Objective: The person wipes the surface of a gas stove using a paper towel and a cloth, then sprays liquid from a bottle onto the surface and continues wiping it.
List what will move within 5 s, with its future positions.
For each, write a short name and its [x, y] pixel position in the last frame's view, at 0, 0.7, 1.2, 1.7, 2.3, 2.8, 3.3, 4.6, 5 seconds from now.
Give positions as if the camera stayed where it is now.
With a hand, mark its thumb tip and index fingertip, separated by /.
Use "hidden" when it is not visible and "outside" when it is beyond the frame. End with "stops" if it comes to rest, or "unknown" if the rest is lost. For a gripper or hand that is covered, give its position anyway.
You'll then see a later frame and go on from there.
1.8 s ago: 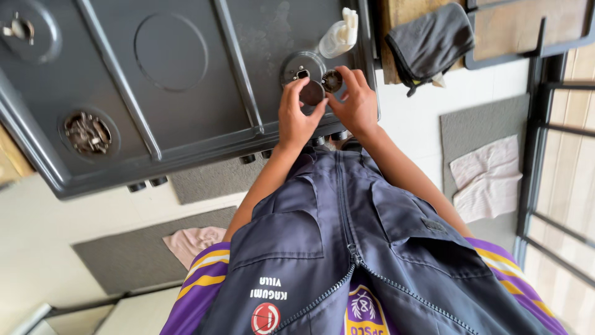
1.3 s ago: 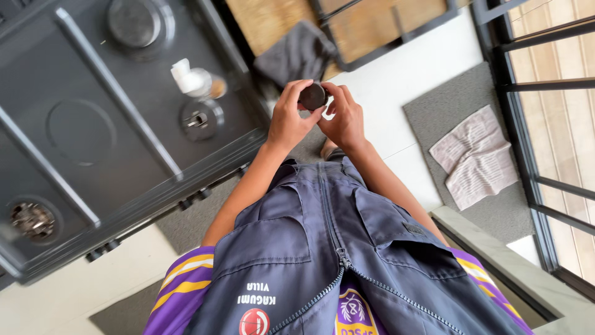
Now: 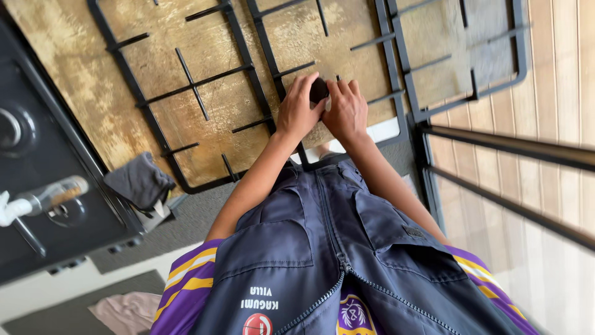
small black burner cap: [318, 89] [297, 107] stops
large black burner cap: [6, 128] [6, 128] [6, 128] [6, 128] [6, 128] [6, 128] [27, 82] [165, 159] [194, 138]
clear spray bottle: [42, 199] [42, 199] [42, 199] [42, 199] outside outside stops
left hand: [326, 100]/[315, 73] [271, 133]/[259, 118] [140, 184]/[136, 178] [94, 178]/[48, 181] [55, 169]/[28, 170] [80, 166]/[61, 173] [61, 94]/[39, 87] [156, 154]/[164, 145] [186, 135]/[184, 126]
right hand: [328, 105]/[327, 83] [280, 137]/[277, 116] [175, 186]/[168, 177] [118, 190]/[104, 173] [113, 163]/[96, 141] [97, 129]/[82, 105] [67, 97]/[53, 55] [173, 178]/[168, 136] [196, 159]/[200, 116]

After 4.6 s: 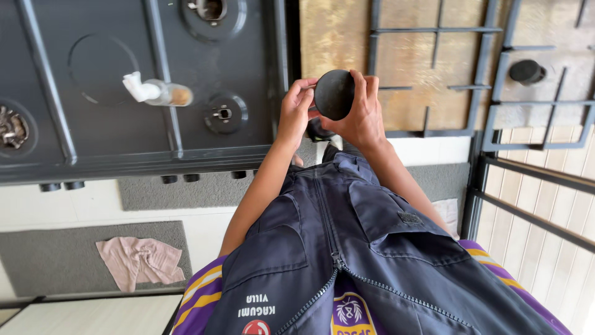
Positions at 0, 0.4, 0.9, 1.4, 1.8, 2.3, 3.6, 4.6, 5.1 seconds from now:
large black burner cap: [336, 94] [359, 81] [345, 68] [348, 68] [361, 69] [428, 69] stops
clear spray bottle: [160, 92] [160, 92] [160, 92] [160, 92] [160, 92] [160, 92] [211, 74] [213, 88] [206, 131]
left hand: [310, 90]/[317, 82] [341, 78]/[339, 68] [332, 67]/[326, 57] [337, 72]/[331, 60] [317, 91]/[311, 81] [247, 90]/[245, 85] [227, 70]/[203, 66] [232, 80]/[208, 79] [228, 117]/[205, 114]
right hand: [324, 118]/[353, 69] [348, 104]/[381, 57] [337, 89]/[365, 46] [345, 92]/[369, 50] [330, 82]/[341, 59] [274, 94]/[277, 84] outside [231, 32]/[232, 33] [264, 186]/[255, 182]

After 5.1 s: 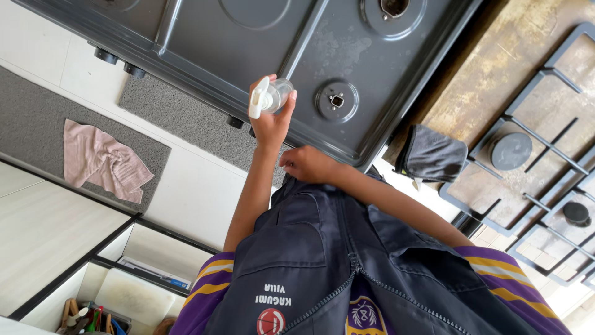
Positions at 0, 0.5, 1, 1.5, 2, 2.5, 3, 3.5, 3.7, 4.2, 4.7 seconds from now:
clear spray bottle: [271, 97] [284, 129] [309, 129] [295, 148] [300, 145] [313, 143] [314, 178] [349, 185] [356, 168] [364, 132] [376, 115]
left hand: [295, 93]/[275, 78] [310, 137]/[292, 119] [285, 143]/[281, 122] [273, 111]/[273, 108] [277, 124]/[277, 123] [271, 113]/[271, 112] [268, 108]/[268, 105] [289, 111]/[290, 109] [288, 101]/[288, 100] [288, 95]/[288, 93] [289, 93]/[289, 90]
right hand: [288, 170]/[281, 163] [305, 149]/[318, 112] [299, 125]/[312, 102] [295, 126]/[303, 113] [298, 126]/[304, 110] [309, 123]/[315, 109] [302, 165]/[300, 153] [343, 169]/[346, 157] [351, 151]/[355, 143] [361, 116]/[366, 105] [383, 97]/[388, 86]

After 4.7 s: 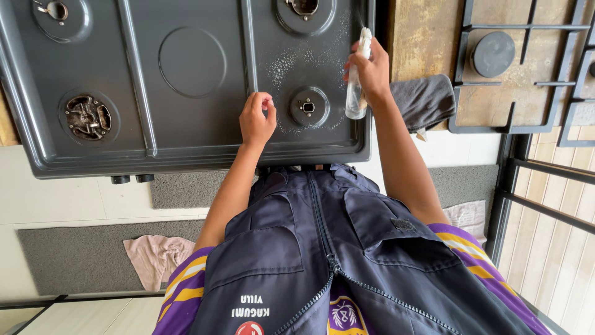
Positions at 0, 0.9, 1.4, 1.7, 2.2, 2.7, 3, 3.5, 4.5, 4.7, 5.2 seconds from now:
clear spray bottle: [358, 78] [282, 47] [329, 107] [373, 120] [512, 38] [464, 54] stops
dark gray folded cloth: [424, 101] [424, 101] [424, 101] [424, 101] [424, 101] [400, 92] [408, 90] [373, 104] [301, 69] [294, 84] [330, 65]
left hand: [271, 102]/[269, 99] [268, 99]/[266, 101] [269, 95]/[267, 95] [287, 94]/[285, 91] [364, 105]/[364, 97] [379, 83]/[364, 85] [377, 84]/[362, 78] [350, 98]/[336, 82] [249, 108]/[247, 102] [245, 102]/[242, 98] [256, 103]/[250, 103]
right hand: [354, 59]/[353, 46] [276, 44]/[275, 33] [321, 98]/[317, 87] [360, 105]/[359, 92] [477, 30]/[504, 12] [436, 53]/[473, 39] [376, 111]/[409, 79] [389, 98]/[372, 93] [287, 84]/[293, 56] [293, 100]/[292, 71] [312, 80]/[319, 51]

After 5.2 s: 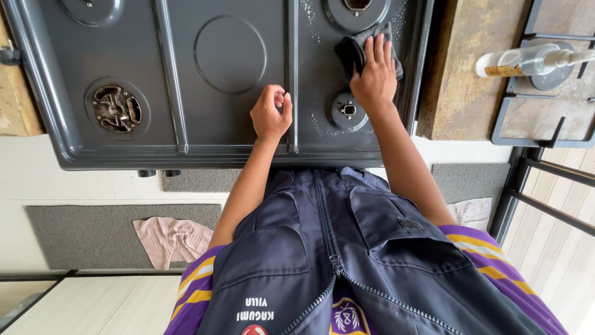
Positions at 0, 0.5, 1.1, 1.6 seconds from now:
dark gray folded cloth: [368, 56] [343, 60] [341, 61] [353, 56]
right hand: [346, 70]/[357, 40] [339, 79]/[340, 48] [337, 80]/[341, 49] [339, 63]/[346, 38]

